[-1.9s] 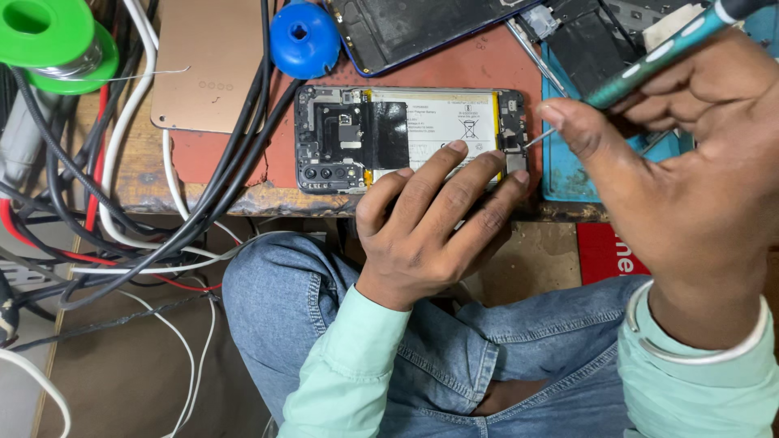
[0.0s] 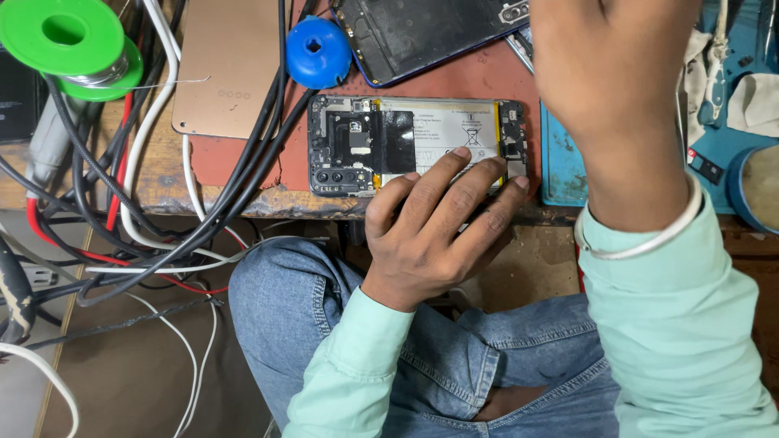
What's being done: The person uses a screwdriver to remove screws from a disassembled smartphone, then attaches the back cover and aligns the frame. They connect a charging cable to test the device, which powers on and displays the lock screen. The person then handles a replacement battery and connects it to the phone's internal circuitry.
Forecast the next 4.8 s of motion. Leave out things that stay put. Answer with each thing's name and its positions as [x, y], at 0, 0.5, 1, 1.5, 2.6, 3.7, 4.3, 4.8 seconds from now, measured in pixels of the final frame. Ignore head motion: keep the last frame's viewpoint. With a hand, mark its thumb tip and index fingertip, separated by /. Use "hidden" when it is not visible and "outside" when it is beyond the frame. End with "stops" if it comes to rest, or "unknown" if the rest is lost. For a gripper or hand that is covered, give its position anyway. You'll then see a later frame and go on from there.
left hand: [500, 199]/[520, 178] [532, 149]/[551, 130] [513, 140]/[528, 119] [539, 104]/[519, 117] [488, 39]/[479, 55] [472, 55]/[456, 67] [485, 55]/[475, 61] [491, 72]/[480, 76]

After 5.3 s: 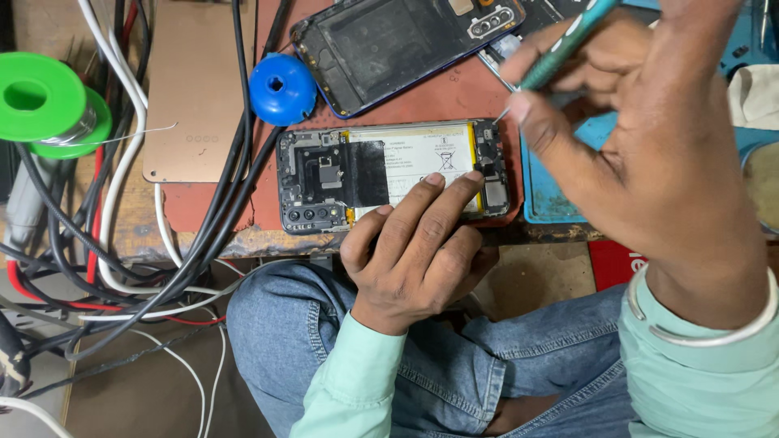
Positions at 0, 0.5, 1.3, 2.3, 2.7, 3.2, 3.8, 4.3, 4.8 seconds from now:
green precision screwdriver: [562, 49] [558, 66] [544, 85] [518, 128] [766, 34] [716, 43] stops
blue phone back cover: [408, 39] [408, 39] [408, 39] [408, 39] [408, 39] [408, 39] [408, 39] [446, 61] [524, 38]
round blue desoldering wick spool: [282, 90] [282, 90] [282, 90] [282, 90] [282, 90] [282, 90] [282, 90] [295, 107] [389, 135]
left hand: [488, 225]/[466, 234] [498, 243]/[458, 242] [484, 262]/[441, 259] [486, 267]/[446, 262] [492, 259]/[451, 257] [499, 258]/[457, 251] [493, 241]/[465, 242] [494, 236]/[472, 231] [491, 230]/[473, 221]
right hand: [548, 94]/outside [539, 115]/outside [499, 129]/[624, 7] [496, 153]/[569, 52] [765, 86]/outside [731, 100]/[717, 71] [449, 125]/[442, 94] [485, 73]/[483, 47] [539, 55]/[580, 15]

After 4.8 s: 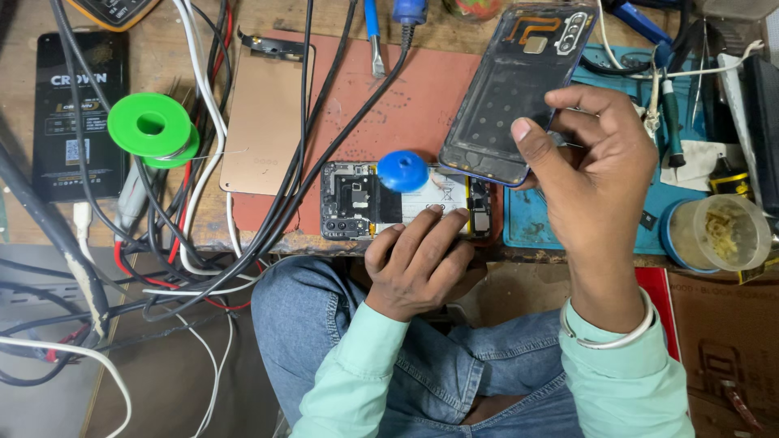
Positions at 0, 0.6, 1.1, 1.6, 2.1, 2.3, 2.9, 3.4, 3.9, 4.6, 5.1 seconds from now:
blue phone back cover: [520, 92] [516, 118] [504, 138] [454, 158] [389, 228] [396, 239] [390, 181] [387, 203] [409, 260] [406, 261] [402, 313]
round blue desoldering wick spool: [403, 170] [397, 176] [391, 140] [372, 134] stops
left hand: [479, 251]/[464, 242] [483, 284]/[462, 252] [385, 152]/[374, 146] [336, 200]/[322, 183] [296, 245]/[273, 200] [307, 249]/[277, 192] [307, 217]/[287, 199] [288, 225]/[253, 173] [302, 274]/[298, 247] [301, 276]/[296, 249] [306, 341]/[297, 331]
right hand: [518, 124]/[550, 97] [539, 166]/[569, 134] [533, 194]/[574, 161] [511, 199]/[526, 170] [423, 265]/[427, 244] [423, 281]/[442, 217] [441, 196]/[423, 163] [413, 250]/[412, 192] [432, 216]/[419, 183] [355, 223]/[332, 209] [384, 286]/[340, 247]

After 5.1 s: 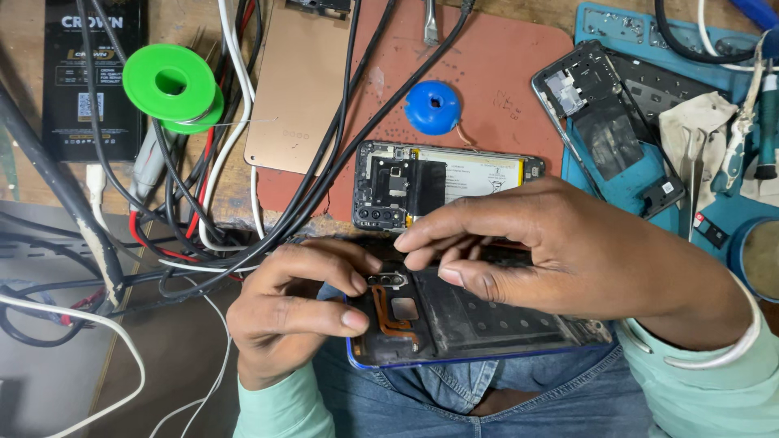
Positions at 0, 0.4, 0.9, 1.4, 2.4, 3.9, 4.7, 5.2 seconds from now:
blue phone back cover: [477, 316] [463, 304] [449, 276] [453, 338] [451, 241] [415, 270] [404, 279] [400, 281]
left hand: [364, 330]/[358, 320] [381, 330]/[380, 315] [385, 322]/[380, 316] [387, 332]/[383, 321] [366, 237]/[367, 210] [380, 268]/[363, 216] [362, 273]/[350, 224] [356, 275]/[354, 217]
right hand: [455, 284]/[410, 236] [468, 328]/[431, 288] [508, 355]/[452, 340] [490, 350]/[427, 330] [427, 161]/[419, 151] [397, 177]/[400, 164] [453, 203]/[412, 174] [444, 213]/[406, 179]

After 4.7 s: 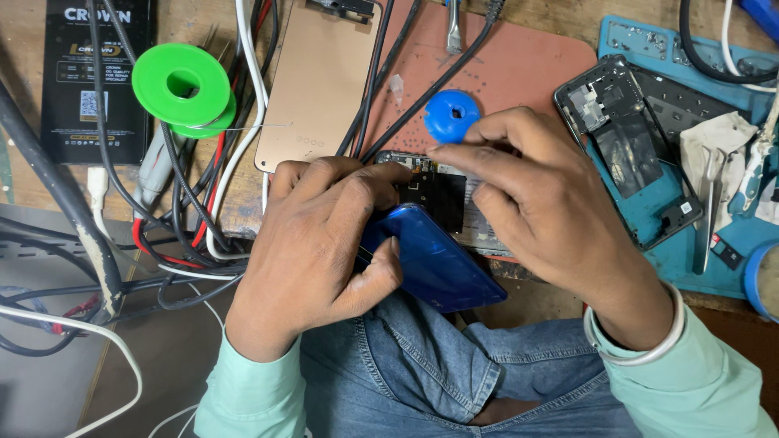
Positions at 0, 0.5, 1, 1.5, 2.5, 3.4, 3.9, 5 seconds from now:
blue phone back cover: [436, 258] [432, 260] [430, 259] [421, 264] [421, 270] [421, 260] [424, 260] [492, 191]
left hand: [392, 252]/[382, 201] [387, 253]/[386, 194] [387, 250]/[382, 199] [387, 254]/[376, 203] [388, 256]/[377, 207] [397, 238]/[400, 186] [396, 224]/[381, 198] [364, 192]/[345, 160]
right hand: [484, 184]/[446, 152] [473, 194]/[437, 158] [461, 201]/[436, 171] [453, 215]/[439, 188] [473, 244]/[445, 188] [409, 300]/[465, 278] [418, 324]/[493, 290] [534, 266]/[533, 195]

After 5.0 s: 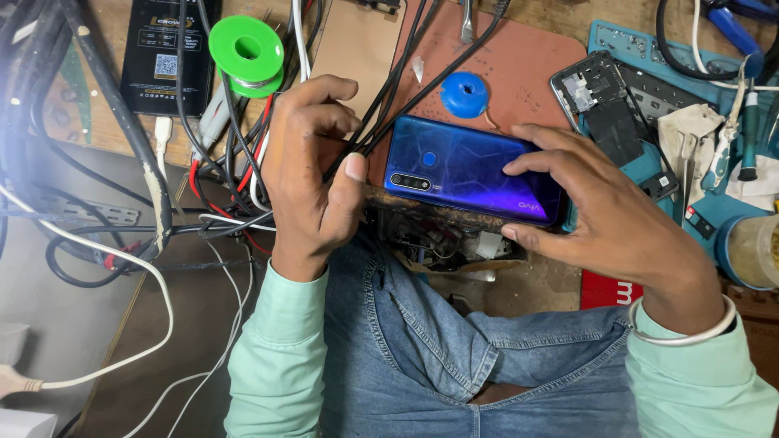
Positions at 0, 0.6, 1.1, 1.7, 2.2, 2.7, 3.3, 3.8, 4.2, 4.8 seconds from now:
opened smartphone body with white battery: hidden hidden [507, 135] [513, 162] [514, 169] [507, 168] [512, 161] [504, 186] [502, 184] [528, 183]
blue phone back cover: [475, 170] [490, 163] [527, 112] [520, 125] [509, 128] [503, 138] [513, 151] [504, 177] [501, 178] [529, 179]
left hand: [361, 146]/[346, 124] [403, 228]/[389, 204] [495, 134]/[461, 70] [491, 150]/[456, 89] [492, 142]/[448, 83] [476, 147]/[431, 86] [494, 149]/[427, 90] [425, 158]/[427, 133] [476, 192]/[482, 149] [513, 190]/[531, 155]
right hand: [511, 238]/[511, 174] [511, 226]/[533, 157] [539, 195]/[568, 136] [539, 207]/[550, 140] [531, 200]/[556, 155] [548, 212]/[578, 185] [568, 215]/[597, 192] [565, 213]/[580, 196] [557, 216]/[576, 192] [535, 188]/[550, 161]

